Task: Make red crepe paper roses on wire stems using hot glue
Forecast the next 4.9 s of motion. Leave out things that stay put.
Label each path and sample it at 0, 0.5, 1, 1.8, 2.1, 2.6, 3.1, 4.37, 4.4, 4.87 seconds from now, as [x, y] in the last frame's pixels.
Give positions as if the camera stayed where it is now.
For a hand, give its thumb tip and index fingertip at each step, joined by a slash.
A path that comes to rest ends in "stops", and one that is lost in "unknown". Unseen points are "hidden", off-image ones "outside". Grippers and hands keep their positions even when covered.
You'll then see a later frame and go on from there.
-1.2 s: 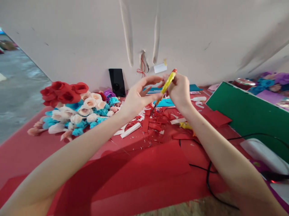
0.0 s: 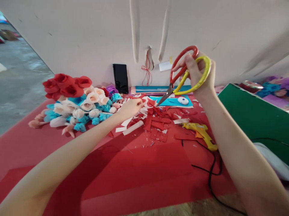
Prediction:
scissors with red and yellow handles: [180, 84] [174, 93] [183, 97] [172, 104] [170, 105] [173, 109] [160, 100] [154, 128] [154, 129] [150, 128]
left hand: [146, 103]/[143, 107] [172, 99]/[170, 110] [159, 93]/[149, 106] [169, 102]/[167, 111] [162, 91]/[160, 109] [154, 97]/[155, 99] [164, 103]/[163, 105] [161, 113]/[156, 114] [163, 119]/[156, 121] [156, 104]/[142, 112]
right hand: [188, 52]/[182, 66] [184, 58]/[176, 74] [193, 63]/[184, 79] [175, 72]/[171, 88] [173, 73]/[173, 88] [172, 78]/[171, 91] [163, 85]/[166, 83] [155, 128]/[156, 130] [154, 129]/[155, 131] [155, 130]/[162, 131]

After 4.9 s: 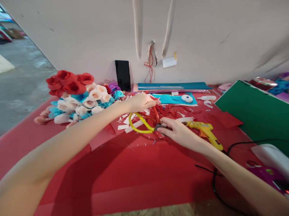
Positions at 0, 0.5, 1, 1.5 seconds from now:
scissors with red and yellow handles: [153, 126] [167, 109] [177, 101] [158, 106]
left hand: [159, 101]/[145, 109] [144, 90]/[141, 98] [156, 102]/[160, 90] [160, 78]/[165, 86]
right hand: [158, 128]/[165, 130] [170, 115]/[169, 116] [178, 106]/[174, 110] [172, 103]/[169, 109]

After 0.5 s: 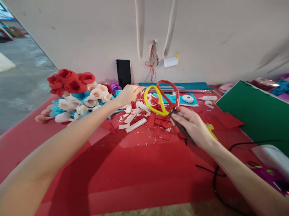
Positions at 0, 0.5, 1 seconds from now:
scissors with red and yellow handles: [168, 109] [178, 101] [158, 106]
left hand: [145, 90]/[141, 98] [157, 101]/[160, 90] [161, 78]/[166, 86]
right hand: [170, 115]/[170, 116] [179, 106]/[175, 110] [173, 103]/[170, 108]

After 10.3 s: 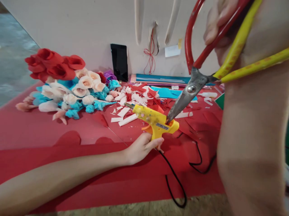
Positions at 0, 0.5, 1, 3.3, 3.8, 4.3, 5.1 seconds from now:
scissors with red and yellow handles: hidden hidden [209, 70] [202, 92] [225, 80] [202, 98] [181, 114]
yellow hot glue gun: [156, 122] [157, 121] [160, 123] [159, 123] [159, 122] [159, 123] [163, 127]
left hand: [163, 137]/[159, 149] [164, 137]/[159, 151] [165, 140]/[160, 153] [167, 141]/[160, 154] [167, 140]/[161, 154] stops

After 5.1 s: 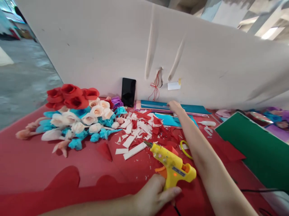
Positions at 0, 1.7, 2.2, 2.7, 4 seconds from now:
yellow hot glue gun: [173, 166] [160, 156] [162, 155] [163, 153] [170, 162]
long translucent glue stick: [165, 107] hidden hidden [258, 214] outside
left hand: [180, 186]/[174, 202] [180, 185]/[173, 195] [182, 189]/[174, 200] [181, 188]/[173, 195] [184, 197]/outside

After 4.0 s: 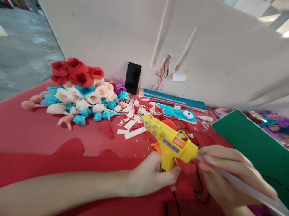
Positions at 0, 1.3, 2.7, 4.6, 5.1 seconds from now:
yellow hot glue gun: [169, 142] [164, 133] [164, 151] [163, 143] [164, 144]
long translucent glue stick: [239, 183] [233, 176] [210, 203] [200, 170] [202, 171]
left hand: [179, 169]/[175, 183] [176, 155]/[170, 169] [170, 172]/[165, 179] [172, 166]/[166, 174] [173, 165]/[165, 173]
right hand: [196, 158]/[203, 157] [189, 150]/[191, 145] [193, 121]/[191, 121] unknown

